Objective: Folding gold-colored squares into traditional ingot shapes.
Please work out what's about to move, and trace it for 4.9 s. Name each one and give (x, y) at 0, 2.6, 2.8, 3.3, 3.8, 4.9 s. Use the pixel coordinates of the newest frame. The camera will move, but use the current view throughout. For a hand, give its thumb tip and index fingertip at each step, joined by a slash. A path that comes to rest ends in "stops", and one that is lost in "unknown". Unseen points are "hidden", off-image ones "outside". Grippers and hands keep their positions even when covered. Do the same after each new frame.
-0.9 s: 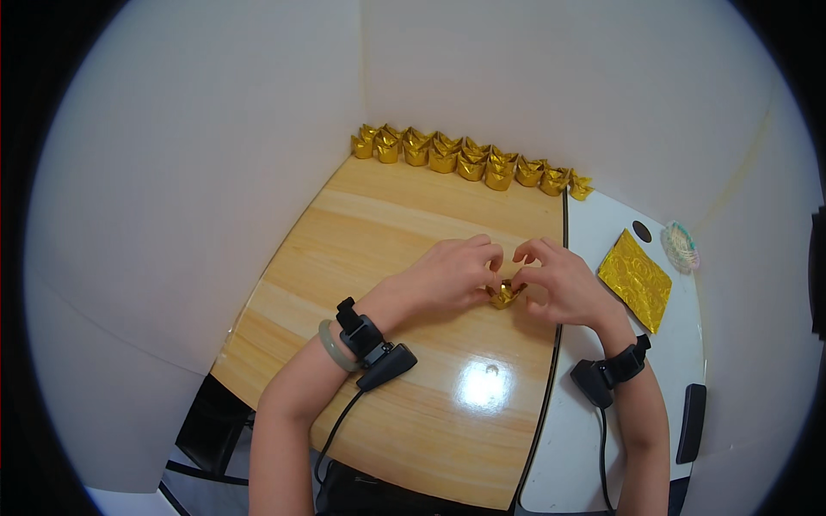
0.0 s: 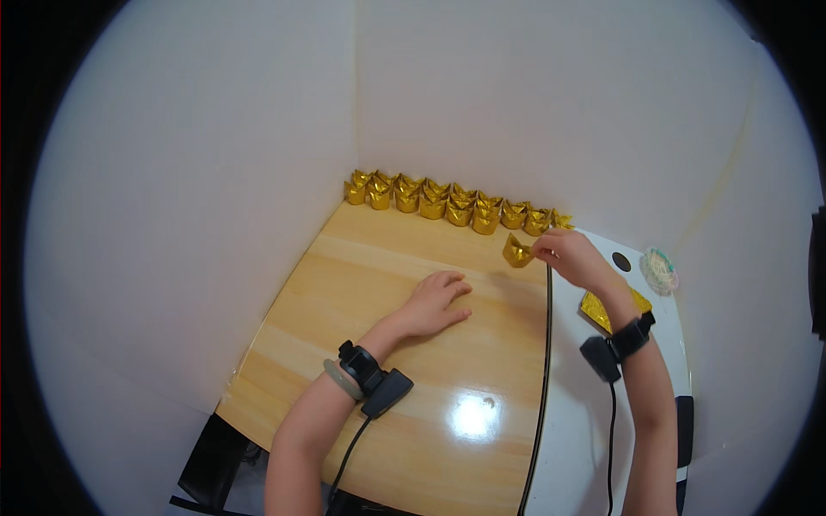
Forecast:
gold paper ingot: (516, 253) (508, 228) stops
gold foil paper square: (599, 310) (515, 332) (502, 342) (490, 310) (483, 311) (484, 313)
left hand: (467, 315)/(467, 291) (451, 287)/(462, 275) (460, 330)/(476, 319) (454, 327)/(465, 310) (448, 300)/(454, 271) (463, 336)/(471, 323)
right hand: (543, 256)/(540, 253) (526, 293)/(526, 294) (507, 303)/(506, 294) (503, 333)/(498, 302) (519, 302)/(522, 271) (503, 337)/(499, 317)

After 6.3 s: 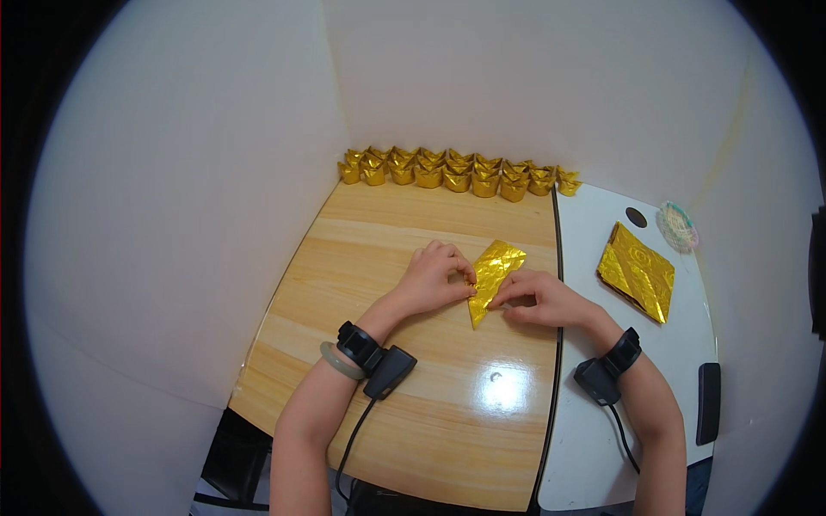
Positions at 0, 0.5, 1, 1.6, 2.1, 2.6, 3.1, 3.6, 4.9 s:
gold foil paper square: (492, 279) (490, 286) (494, 285) (495, 296) (492, 300) (487, 294) (488, 296) (494, 284) (496, 301)
left hand: (466, 291)/(470, 283) (462, 288)/(474, 282) (460, 286)/(483, 282) (460, 286)/(482, 287) (467, 294)/(476, 289) (469, 301)/(476, 283) (468, 301)/(475, 278) (469, 294)/(469, 286) (483, 323)/(482, 294)
right hand: (513, 314)/(499, 301) (523, 293)/(517, 280) (526, 306)/(512, 263) (532, 306)/(509, 280) (530, 312)/(522, 304) (516, 295)/(521, 279) (511, 307)/(516, 288) (537, 285)/(526, 280) (517, 314)/(516, 293)

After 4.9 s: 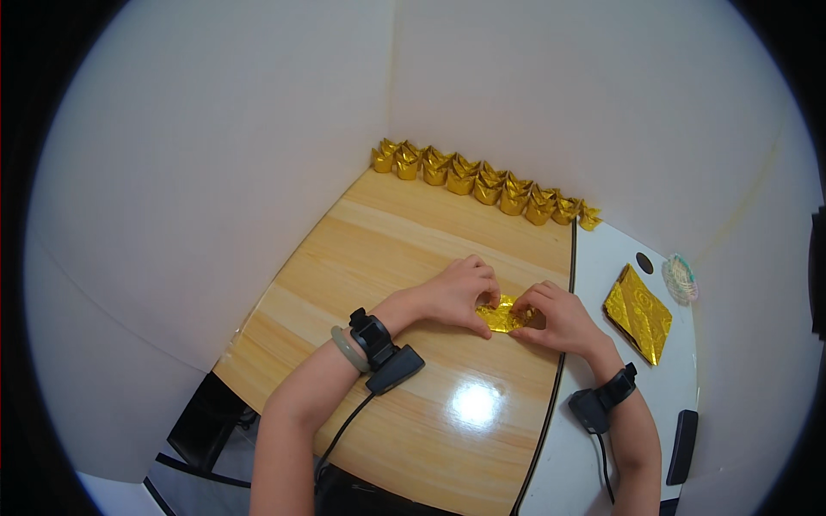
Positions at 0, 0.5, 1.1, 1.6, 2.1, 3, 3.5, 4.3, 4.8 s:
gold foil paper square: (502, 315) (503, 312) (502, 314) (507, 321) (512, 324) (501, 314) (503, 325) (517, 303) (526, 285)
left hand: (485, 334)/(490, 305) (487, 318)/(488, 303) (490, 311)/(496, 301) (487, 320)/(508, 312) (486, 321)/(510, 323) (492, 299)/(496, 292) (494, 323)/(498, 314) (506, 310)/(510, 300) (502, 285)/(513, 275)
right hand: (520, 331)/(522, 311) (521, 321)/(520, 309) (518, 314)/(518, 300) (532, 323)/(540, 304) (533, 314)/(530, 311) (519, 327)/(519, 312) (514, 320)/(521, 311) (510, 309)/(518, 288) (539, 299)/(532, 283)

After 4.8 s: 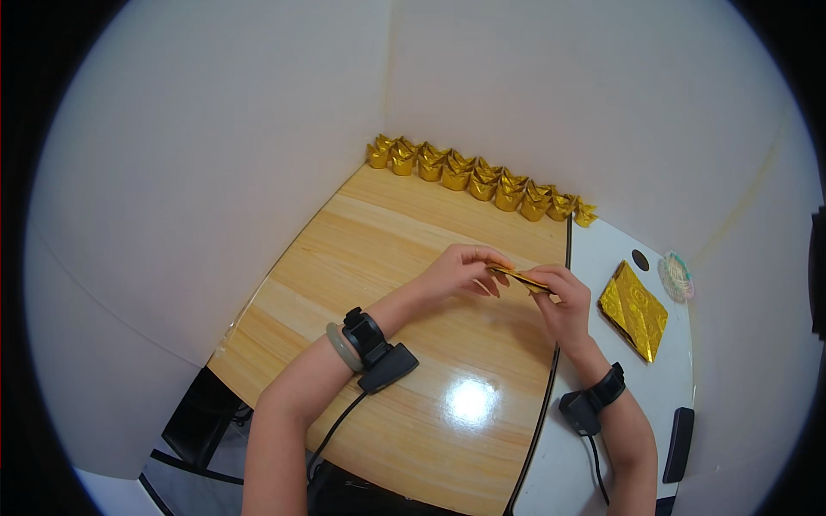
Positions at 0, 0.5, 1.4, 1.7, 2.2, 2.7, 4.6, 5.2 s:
gold foil paper square: (519, 279) (496, 285) (504, 289) (502, 295) (491, 302) (496, 301) (502, 303) (512, 295)
left hand: (495, 278)/(506, 269) (486, 268)/(492, 258) (497, 284)/(500, 281) (496, 285)/(498, 284) (488, 298)/(486, 287) (485, 301)/(485, 289) (503, 295)/(500, 293) (509, 291)/(509, 287)
right hand: (532, 293)/(525, 276) (520, 310)/(508, 300) (515, 293)/(513, 289) (519, 285)/(516, 285) (503, 312)/(506, 294) (510, 306)/(513, 292) (518, 281)/(514, 302) (538, 270)/(518, 270)

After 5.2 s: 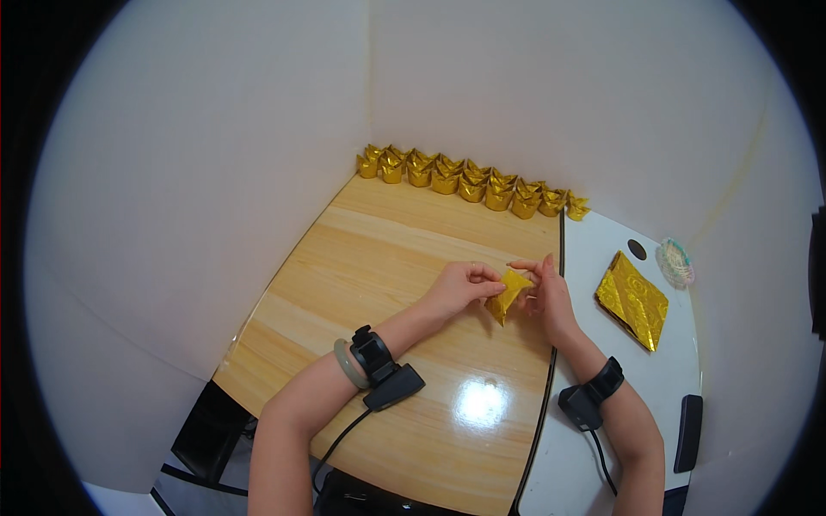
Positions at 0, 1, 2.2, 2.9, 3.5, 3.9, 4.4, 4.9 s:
left hand: (503, 290)/(504, 286) (486, 271)/(489, 262) (490, 309)/(495, 301) (482, 303)/(497, 292) (479, 303)/(491, 299) (493, 313)/(496, 279) (495, 291)/(505, 265) (497, 270)/(505, 258)
right hand: (531, 266)/(512, 268) (525, 271)/(508, 269) (531, 307)/(526, 296) (535, 308)/(529, 300) (533, 309)/(529, 302) (541, 312)/(538, 287) (526, 291)/(531, 281) (529, 295)/(519, 287)

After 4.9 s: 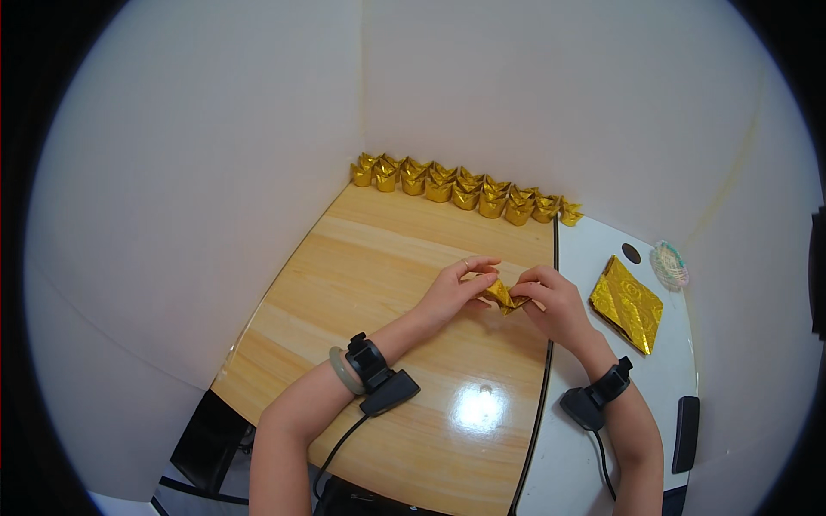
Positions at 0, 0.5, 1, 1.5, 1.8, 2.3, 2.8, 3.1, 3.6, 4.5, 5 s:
gold foil paper square: (502, 295) (491, 286) (493, 281) (497, 284) (496, 285) (494, 291) (500, 282) (500, 284) (485, 294) (479, 307) (501, 305)
left hand: (491, 277)/(499, 265) (495, 288)/(498, 270) (493, 287)/(500, 265) (491, 290)/(501, 275) (492, 293)/(502, 278) (487, 275)/(501, 281) (484, 277)/(494, 277) (491, 282)/(499, 282) (477, 271)/(486, 276) (482, 303)/(482, 295) (486, 303)/(483, 293)
right hand: (523, 301)/(514, 294) (514, 294)/(514, 271) (514, 298)/(509, 277) (519, 298)/(510, 283) (519, 296)/(510, 281) (516, 297)/(509, 285) (514, 287)/(511, 264) (511, 290)/(511, 265) (502, 305)/(501, 280) (486, 324)/(496, 285) (501, 318)/(506, 285)

